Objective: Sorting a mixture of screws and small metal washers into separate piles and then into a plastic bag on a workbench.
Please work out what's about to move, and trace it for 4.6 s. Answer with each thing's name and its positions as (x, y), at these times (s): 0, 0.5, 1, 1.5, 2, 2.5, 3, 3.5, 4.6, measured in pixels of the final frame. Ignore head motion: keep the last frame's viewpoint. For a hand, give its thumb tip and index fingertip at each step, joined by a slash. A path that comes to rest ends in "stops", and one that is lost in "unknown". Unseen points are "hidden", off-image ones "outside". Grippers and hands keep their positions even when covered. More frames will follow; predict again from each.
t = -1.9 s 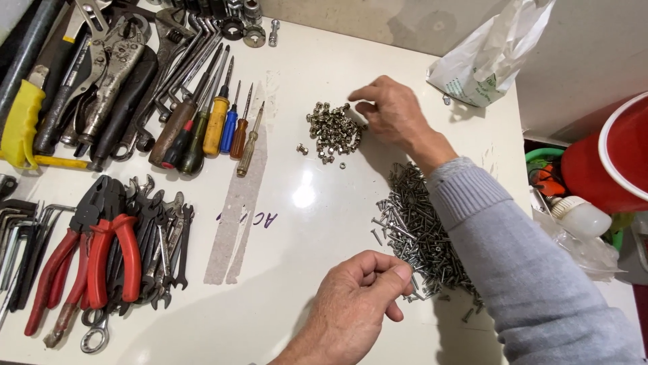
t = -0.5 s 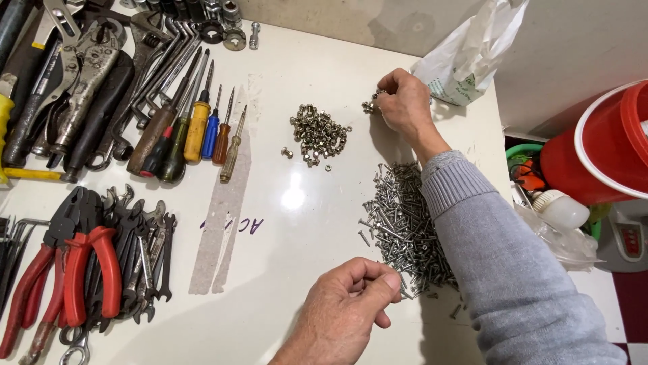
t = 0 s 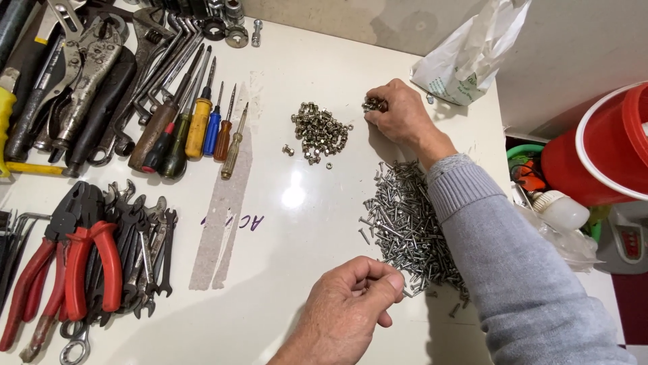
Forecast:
pinch of small metal nuts: hidden hidden (330, 110) (322, 106) (315, 105) (319, 106) hidden hidden hidden
left hand: (401, 279)/(401, 290) (402, 282)/(400, 292) (399, 285)/(400, 295) (398, 286)/(399, 298) (402, 292)/(401, 299) (401, 294)/(400, 302) (382, 264)/(386, 278) (388, 270)/(391, 284) (384, 277)/(387, 291)
right hand: (363, 114)/(368, 94) (351, 108)/(355, 93) (328, 112)/(320, 109) (315, 112)/(314, 102) (308, 113)/(308, 97) (312, 115)/(311, 111) (338, 95)/(340, 88) (314, 110)/(312, 107) (324, 111)/(324, 98)

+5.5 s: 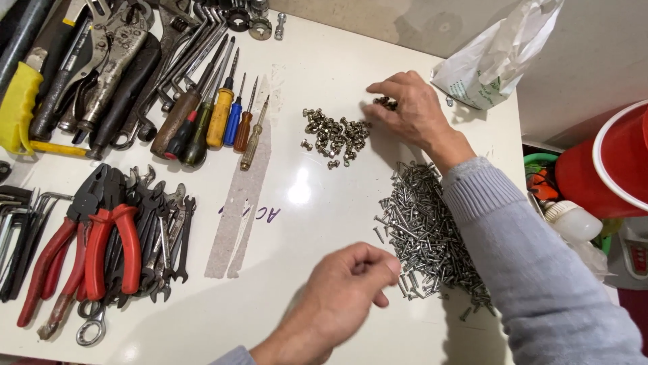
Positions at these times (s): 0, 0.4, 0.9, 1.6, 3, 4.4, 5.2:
pinch of small metal nuts: hidden (349, 142) (351, 147) (355, 143) (350, 144) (382, 113) hidden
left hand: (400, 264)/(399, 275) (348, 213)/(355, 217) (356, 214)/(362, 220) (362, 219)/(366, 224) (368, 226)/(371, 236) (369, 232)/(373, 240) (372, 232)/(373, 239)
right hand: (367, 108)/(372, 90) (339, 164)/(337, 128) (341, 164)/(338, 143) (353, 146)/(350, 144) (343, 149)/(341, 144) (369, 118)/(373, 109) (349, 138)/(348, 131)

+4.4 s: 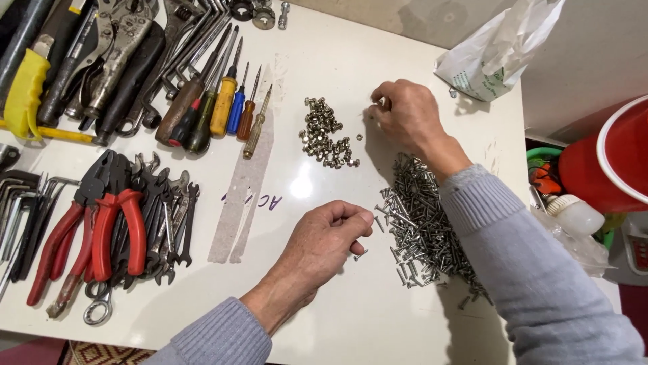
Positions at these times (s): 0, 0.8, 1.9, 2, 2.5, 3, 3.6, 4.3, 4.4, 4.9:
pinch of small metal nuts: hidden hidden hidden hidden hidden hidden (347, 160) (353, 167) (359, 161) (401, 111)
left hand: (368, 216)/(372, 225) (370, 217)/(372, 224) (372, 217)/(372, 229) (372, 218)/(374, 229) (377, 223)/(375, 228) (376, 225)/(374, 231) (377, 229)/(375, 234) stops
right hand: (370, 107)/(374, 98) (350, 127)/(349, 119) (390, 94)/(393, 94) (393, 93)/(397, 93) (388, 125)/(395, 116) (375, 116)/(371, 106) (356, 139)/(353, 133) (351, 176)/(349, 166) (356, 169)/(353, 159) (392, 113)/(396, 103)

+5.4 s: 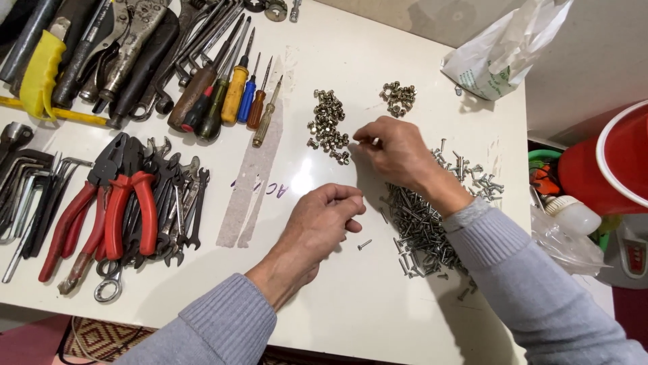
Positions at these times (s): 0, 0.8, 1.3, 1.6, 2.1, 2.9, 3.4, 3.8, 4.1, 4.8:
pinch of small metal nuts: hidden (340, 146) (342, 133) (345, 128) (408, 93) hidden hidden hidden hidden hidden
pinch of small metal nuts: hidden hidden hidden (340, 156) (340, 156) (339, 155) (342, 153) (347, 155) (338, 157) (385, 99)
left hand: (358, 201)/(359, 200) (368, 205)/(368, 206) (370, 206)/(370, 208) (362, 197)/(360, 199) (362, 194)/(360, 196) (366, 204)/(365, 207) (368, 206)/(369, 209) stops
right hand: (362, 147)/(354, 138) (340, 138)/(342, 135) (341, 140)/(338, 129) (345, 138)/(341, 126) (409, 95)/(408, 83) (351, 158)/(350, 144) (336, 159)/(338, 151) (348, 160)/(347, 150) (341, 163)/(342, 159) (384, 102)/(386, 101)

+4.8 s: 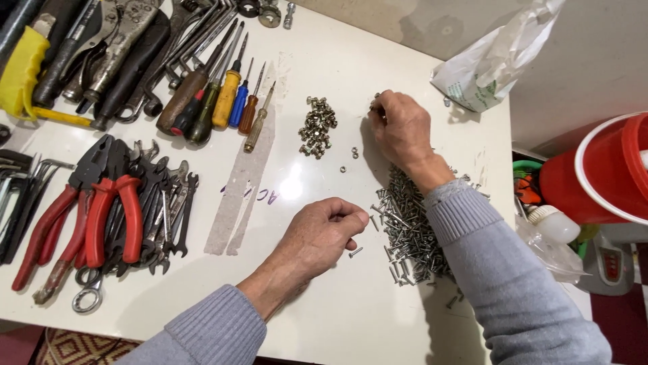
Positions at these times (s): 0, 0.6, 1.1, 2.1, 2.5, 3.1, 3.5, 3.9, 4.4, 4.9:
pinch of small metal nuts: hidden hidden (331, 145) (328, 149) (342, 137) (382, 104) hidden hidden hidden hidden
right hand: (376, 111)/(378, 110) (341, 139)/(338, 132) (331, 154)/(329, 140) (323, 161)/(321, 141) (339, 144)/(335, 131) (381, 111)/(378, 97) (349, 131)/(345, 125) (309, 155)/(317, 143) (305, 158)/(305, 143) (315, 162)/(309, 156)

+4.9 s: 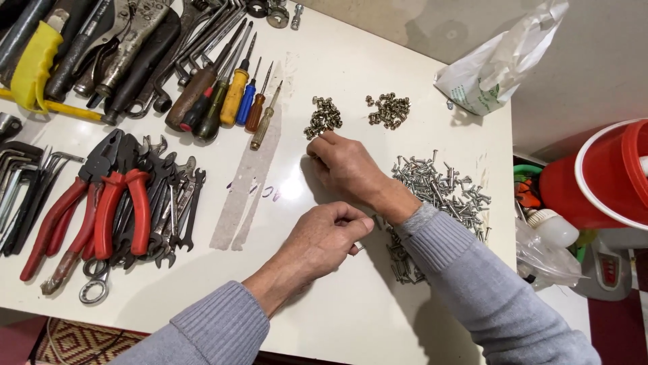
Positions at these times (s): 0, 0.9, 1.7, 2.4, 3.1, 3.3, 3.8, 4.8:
pinch of small metal nuts: hidden hidden (318, 136) (330, 142) (376, 104) (377, 107) hidden hidden
right hand: (319, 161)/(313, 155) (362, 124)/(362, 120) (319, 145)/(310, 133) (331, 147)/(325, 138) (375, 108)/(375, 98) (375, 110)/(376, 99) (343, 130)/(338, 112) (346, 127)/(335, 115)

